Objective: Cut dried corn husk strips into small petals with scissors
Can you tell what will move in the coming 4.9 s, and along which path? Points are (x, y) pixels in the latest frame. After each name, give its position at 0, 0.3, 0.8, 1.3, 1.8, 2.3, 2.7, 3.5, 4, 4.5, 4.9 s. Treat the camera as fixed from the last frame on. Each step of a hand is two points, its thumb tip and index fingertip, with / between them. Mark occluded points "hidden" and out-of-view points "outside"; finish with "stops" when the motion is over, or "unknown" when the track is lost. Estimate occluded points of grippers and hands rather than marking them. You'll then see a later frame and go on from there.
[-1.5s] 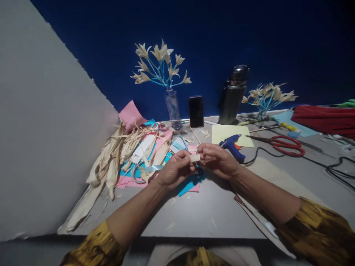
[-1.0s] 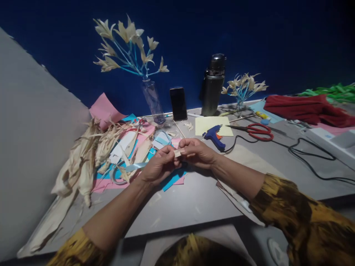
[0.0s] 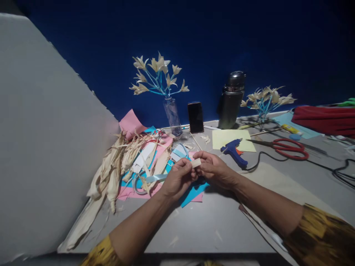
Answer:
small dried corn husk piece: (196, 163) (197, 163) (195, 168) (196, 168) (196, 167) (196, 168) (195, 169) (192, 163) (183, 169) (194, 190) (195, 193)
left hand: (192, 163)/(189, 167) (194, 164)/(190, 169) (196, 167)/(193, 173) (196, 167)/(193, 173) (196, 168)/(192, 172) (194, 167)/(191, 172) (192, 168)/(189, 172) (189, 163)/(187, 166) (182, 160)/(177, 162) (196, 195)/(195, 193) (196, 197)/(195, 195)
right hand: (199, 166)/(196, 157) (197, 167)/(196, 160) (198, 168)/(198, 164) (198, 169)/(197, 164) (197, 171)/(196, 163) (200, 166)/(195, 160) (207, 159)/(201, 160) (194, 167)/(197, 171) (201, 180)/(202, 178) (199, 175)/(198, 170) (203, 170)/(203, 168)

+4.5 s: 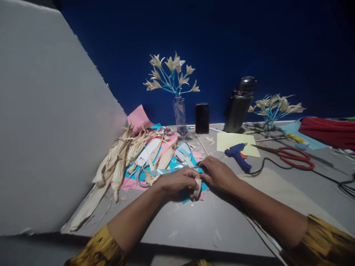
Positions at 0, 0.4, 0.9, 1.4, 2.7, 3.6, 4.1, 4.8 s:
small dried corn husk piece: (197, 187) (198, 189) (184, 154) (183, 153) (183, 154) (180, 153) stops
black-handled scissors: (197, 167) (202, 168) (205, 154) (197, 167) (197, 169) (196, 172) stops
left hand: (198, 192)/(197, 190) (199, 194)/(198, 191) (183, 152)/(178, 154) (181, 151)/(179, 154) (183, 152)/(181, 153) (181, 154)/(179, 153) stops
right hand: (201, 175)/(201, 170) (207, 170)/(206, 168) (201, 159)/(202, 167) (194, 174)/(199, 183) (195, 181)/(201, 185) (193, 184)/(204, 189) stops

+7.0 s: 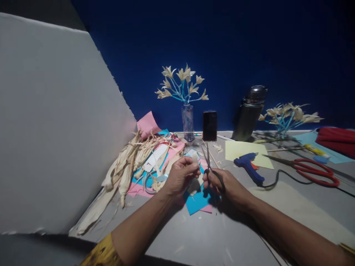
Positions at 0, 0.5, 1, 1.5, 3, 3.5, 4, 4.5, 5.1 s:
black-handled scissors: (209, 168) (205, 174) (205, 174) (205, 175) (204, 177) (205, 176) (205, 177) (205, 177) (214, 165)
right hand: (205, 173)/(205, 183) (201, 183)/(202, 191) (200, 185)/(202, 190) (199, 188)/(203, 190) (198, 190)/(203, 191) (198, 190)/(207, 193) (198, 189)/(209, 193) (199, 188)/(211, 193) (204, 173)/(210, 180)

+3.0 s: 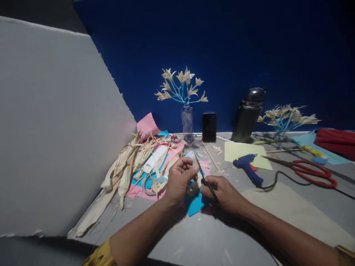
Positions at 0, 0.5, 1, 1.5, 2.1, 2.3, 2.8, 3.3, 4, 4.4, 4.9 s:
small dried corn husk piece: (195, 165) (195, 164) (194, 164) (194, 164) (197, 165) (204, 171) (209, 176) (205, 174) (205, 177) (193, 166) (192, 165)
black-handled scissors: (204, 178) (204, 178) (205, 179) (205, 178) (214, 167) (220, 162) (222, 163) (220, 163) (218, 165) (204, 182) (204, 182)
left hand: (198, 167)/(193, 164) (199, 167)/(193, 164) (198, 167)/(192, 163) (198, 167)/(191, 161) (201, 171)/(196, 162) (207, 177)/(205, 164) (213, 181)/(207, 181) (208, 175)/(202, 176) (205, 174)/(199, 176) (194, 165)/(189, 169) (194, 164)/(190, 169)
right hand: (198, 191)/(203, 193) (198, 191)/(207, 194) (197, 190)/(209, 194) (199, 189)/(211, 195) (204, 175)/(209, 182) (207, 175)/(208, 171) (208, 175)/(211, 171) (207, 176)/(210, 171) (206, 177)/(209, 174) (198, 188)/(205, 197) (199, 192)/(208, 201)

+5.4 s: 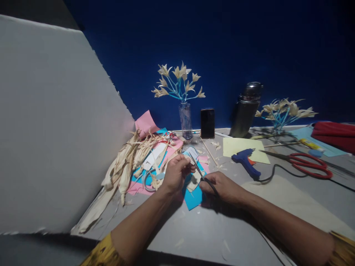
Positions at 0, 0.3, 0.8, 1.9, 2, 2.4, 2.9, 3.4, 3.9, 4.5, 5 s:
small dried corn husk piece: (190, 160) (190, 161) (189, 160) (204, 173) (204, 174) (198, 166) (195, 165) (196, 162) (196, 162) (195, 167) (206, 171)
black-handled scissors: (202, 177) (203, 178) (203, 177) (216, 160) (216, 160) (212, 160) (204, 172) (203, 172) (203, 171) (203, 172) (219, 157)
left hand: (192, 159)/(188, 164) (191, 160)/(188, 164) (191, 160)/(189, 164) (201, 175)/(200, 174) (203, 175)/(201, 175) (199, 164)/(195, 167) (195, 159)/(192, 164) (198, 160)/(194, 166) (198, 161)/(195, 166) (197, 161)/(195, 167) (207, 171)/(203, 174)
right hand: (197, 186)/(207, 194) (197, 187)/(208, 195) (197, 188)/(210, 197) (208, 176)/(211, 171) (209, 177)/(210, 172) (204, 169)/(208, 176) (196, 179)/(203, 189) (195, 179)/(204, 191) (196, 179)/(205, 190) (198, 179)/(206, 190) (208, 168)/(210, 164)

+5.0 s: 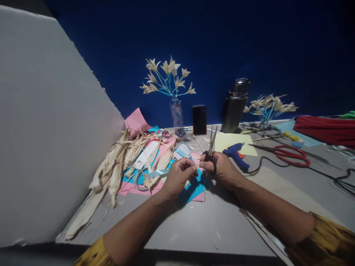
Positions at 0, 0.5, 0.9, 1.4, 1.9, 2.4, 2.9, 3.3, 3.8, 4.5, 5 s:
small dried corn husk piece: (198, 167) (199, 170) (198, 167) (197, 167) (198, 161) (195, 163) (193, 162) (194, 142) hidden hidden hidden
black-handled scissors: (210, 152) (209, 154) (212, 152) (213, 151) (215, 150) (209, 155) (206, 155) (201, 164) (205, 160) (214, 148) (208, 151)
left hand: (198, 167)/(195, 170) (203, 171)/(197, 175) (196, 169)/(196, 171) (194, 171)/(192, 170) (193, 166)/(193, 164) (199, 164)/(193, 168) (192, 161)/(188, 165) (195, 147)/(192, 146) (208, 141)/(206, 140) (189, 182)/(184, 182) (189, 161)/(185, 165)
right hand: (199, 164)/(202, 160) (199, 171)/(201, 164) (203, 168)/(204, 163) (201, 167)/(203, 162) (202, 163)/(204, 159) (196, 166)/(201, 165) (195, 168)/(199, 165) (193, 178)/(198, 174) (194, 170)/(201, 168) (204, 153)/(206, 159) (200, 157)/(204, 163)

